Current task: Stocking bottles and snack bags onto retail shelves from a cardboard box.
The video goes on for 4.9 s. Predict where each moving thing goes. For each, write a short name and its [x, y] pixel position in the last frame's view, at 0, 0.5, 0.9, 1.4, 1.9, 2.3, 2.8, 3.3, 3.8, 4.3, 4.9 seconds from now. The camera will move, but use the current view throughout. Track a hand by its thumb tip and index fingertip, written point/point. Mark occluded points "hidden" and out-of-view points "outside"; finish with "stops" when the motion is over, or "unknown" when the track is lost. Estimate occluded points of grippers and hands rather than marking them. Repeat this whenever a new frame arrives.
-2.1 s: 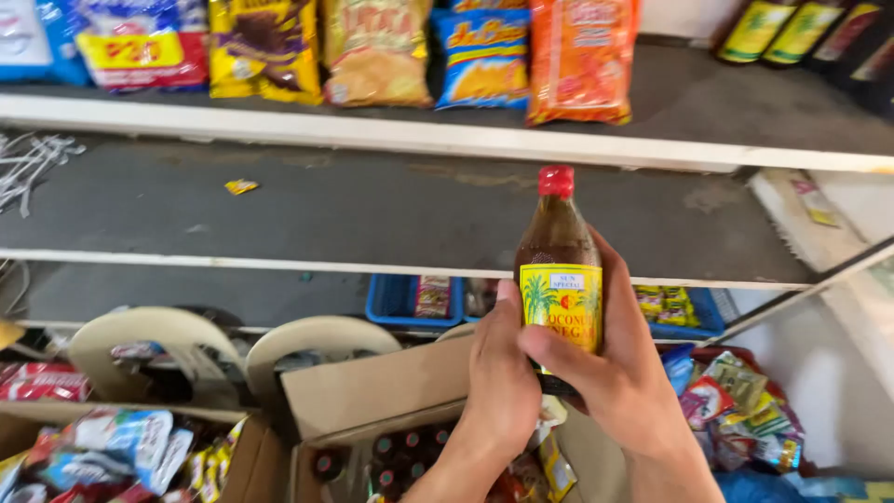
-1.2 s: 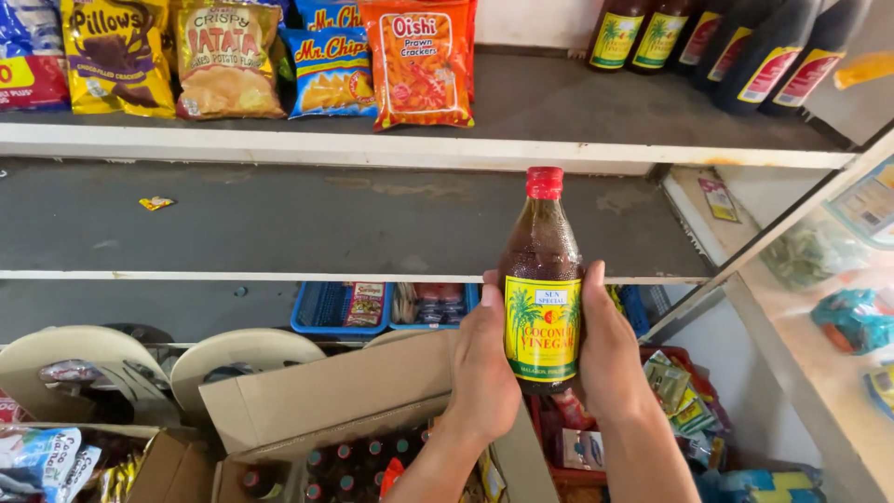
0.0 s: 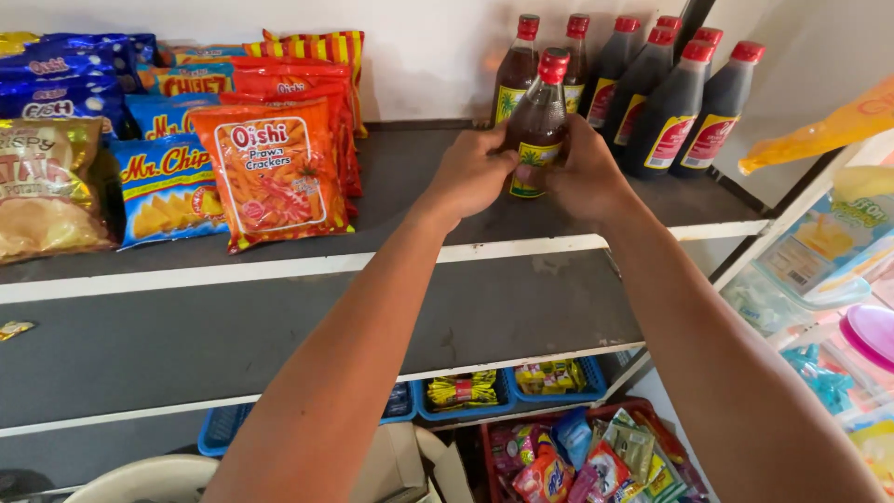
yellow-label coconut vinegar bottle: [536, 129] [587, 110] [583, 109] [579, 106] [580, 104] [578, 105] [579, 103] [582, 99] [586, 94] [596, 95] [593, 98]
left hand: [514, 154]/[517, 128] [520, 129]/[510, 102] [524, 121]/[494, 81] [525, 124]/[493, 87] [528, 122]/[496, 86] [530, 125]/[497, 85] [527, 129]/[497, 87] [524, 130]/[495, 85] [554, 106]/[537, 82] [580, 107]/[555, 114] [462, 386]/[472, 311]
right hand: [517, 171]/[536, 127] [567, 141]/[599, 107] [567, 140]/[610, 95] [566, 140]/[615, 86] [565, 138]/[617, 84] [564, 138]/[614, 89] [564, 136]/[611, 91] [566, 135]/[613, 92] [569, 136]/[618, 110] [573, 131]/[619, 111] [490, 291]/[424, 280]

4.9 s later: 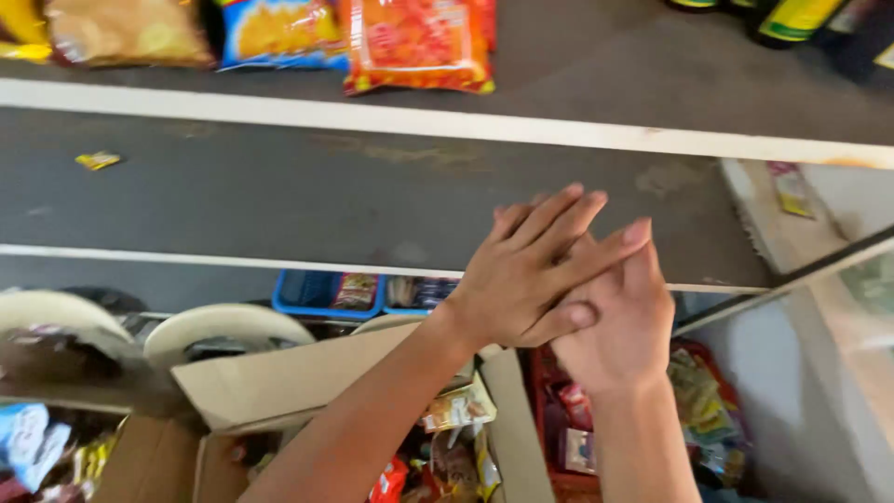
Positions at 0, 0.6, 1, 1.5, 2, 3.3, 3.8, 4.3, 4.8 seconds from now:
yellow-label coconut vinegar bottle: [793, 17] [793, 17] [793, 17] [793, 17] [793, 17] [793, 17] [793, 17] [793, 17] outside
yellow-label coconut vinegar bottle: hidden hidden [248, 462] [244, 467] outside [714, 167] outside outside outside
left hand: [595, 331]/[621, 242] [211, 464]/[212, 431] [248, 489]/[245, 475] [232, 498]/[246, 484] outside/[133, 489] [619, 85]/[670, 147] [725, 20]/outside [715, 23]/outside [701, 44]/outside
right hand: [654, 220]/[556, 195] [298, 408]/[292, 416] [256, 464]/[257, 442] [249, 460]/[246, 449] [54, 469]/[74, 446] [641, 266]/[698, 131] [693, 56]/outside [749, 58]/outside [758, 22]/outside

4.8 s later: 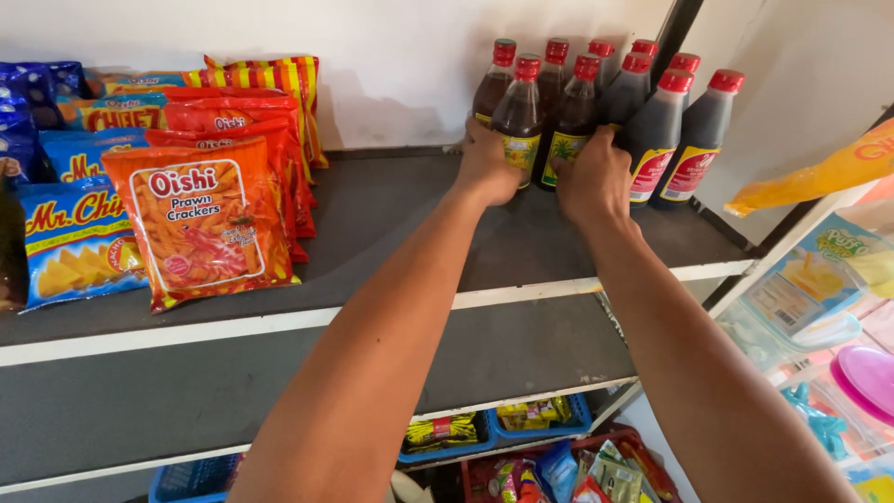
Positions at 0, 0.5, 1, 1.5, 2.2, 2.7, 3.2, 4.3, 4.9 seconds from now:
yellow-label coconut vinegar bottle: [515, 126] [518, 127] [522, 128] [519, 123] [510, 134] [514, 127] [516, 126] [523, 120] [500, 109]
left hand: [529, 173]/[469, 115] [542, 184]/[464, 117] [538, 188]/[476, 125] [535, 174]/[486, 135] [537, 173]/[473, 124] [540, 180]/[518, 145] [543, 167]/[482, 132] [540, 172]/[492, 113] [547, 257]/[556, 222]
right hand: [556, 161]/[600, 139] [552, 165]/[599, 141] [555, 166]/[598, 144] [547, 182]/[598, 150] [541, 187]/[597, 151] [534, 178]/[595, 153] [541, 176]/[596, 148] [541, 179]/[601, 146] [557, 200]/[522, 204]

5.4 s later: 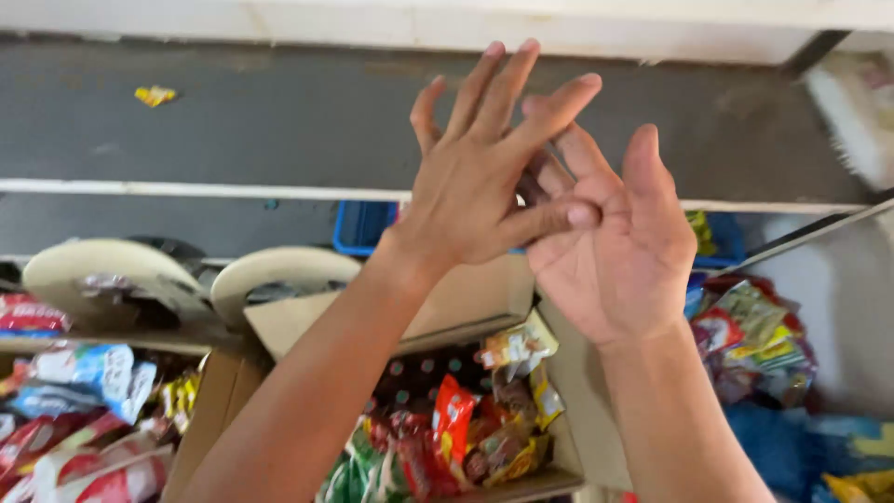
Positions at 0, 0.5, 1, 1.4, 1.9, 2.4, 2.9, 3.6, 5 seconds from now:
yellow-label coconut vinegar bottle: hidden hidden [353, 360] [348, 366] [366, 352] [752, 81] outside outside outside
left hand: [589, 220]/[579, 70] [288, 248]/[341, 264] [325, 366]/[351, 376] [329, 378]/[325, 350] [394, 382]/[390, 326] [834, 151]/[732, 59] outside outside outside
right hand: [675, 108]/[532, 77] [355, 278]/[352, 285] [371, 374]/[359, 349] [363, 361]/[349, 345] [365, 322]/[382, 301] [728, 271]/[820, 34] outside outside outside

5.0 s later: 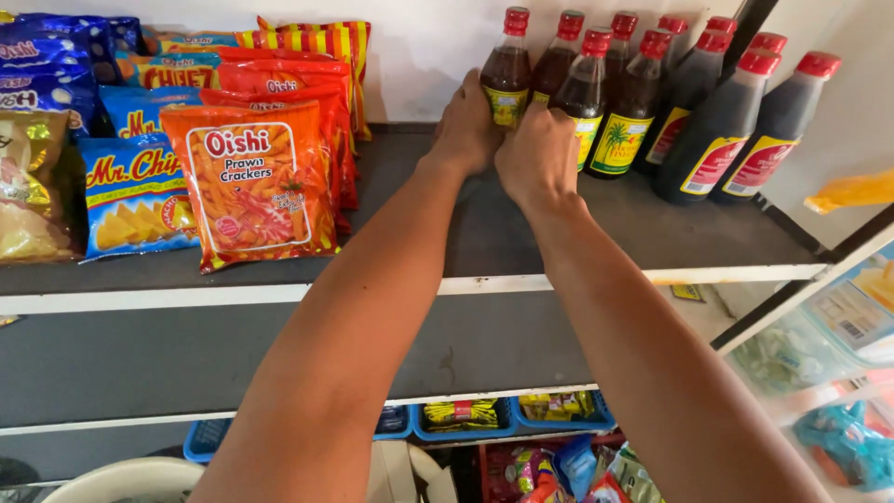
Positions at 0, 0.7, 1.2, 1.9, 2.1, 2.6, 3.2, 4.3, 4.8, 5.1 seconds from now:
yellow-label coconut vinegar bottle: [506, 77] [504, 82] [492, 101] hidden hidden hidden hidden [497, 79] stops
yellow-label coconut vinegar bottle: hidden hidden hidden hidden hidden outside outside [209, 499] [450, 159] [466, 144]
left hand: [509, 128]/[475, 71] [514, 125]/[479, 66] [513, 105]/[473, 62] outside/[290, 443] outside outside outside outside/[231, 437] [497, 200]/[429, 121] [471, 173]/[422, 108]
right hand: [512, 135]/[525, 129] [600, 122]/[619, 103] [525, 174]/[546, 156] [304, 409]/[263, 432] [232, 483]/[212, 497] outside outside outside/[264, 439] [449, 238]/[482, 146] [461, 201]/[489, 127]

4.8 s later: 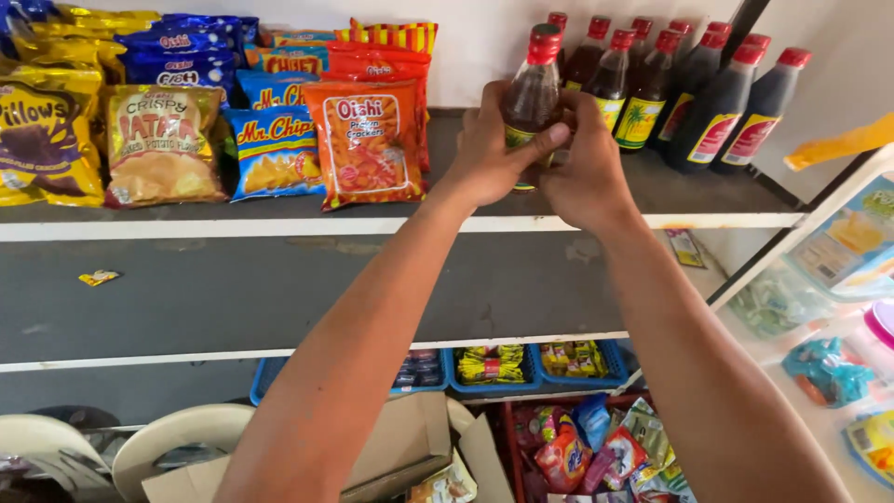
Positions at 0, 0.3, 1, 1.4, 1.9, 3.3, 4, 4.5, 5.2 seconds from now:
yellow-label coconut vinegar bottle: [557, 35] [557, 35] [557, 35] [552, 73] [554, 70] hidden hidden hidden hidden
yellow-label coconut vinegar bottle: [529, 109] [527, 108] [507, 80] [509, 78] [510, 73] hidden hidden hidden hidden
yellow-label coconut vinegar bottle: hidden hidden hidden hidden hidden hidden outside outside [304, 487]
left hand: [566, 136]/[510, 84] [534, 128]/[491, 81] [509, 116]/[481, 77] [511, 117]/[483, 68] [507, 123]/[482, 69] [302, 341]/[329, 334] outside outside outside/[327, 468]
right hand: [526, 170]/[554, 98] [520, 155]/[545, 95] [524, 97]/[532, 90] [548, 120]/[545, 113] [551, 124]/[548, 111] [330, 341]/[335, 337] outside/[325, 498] outside [296, 454]/[306, 441]

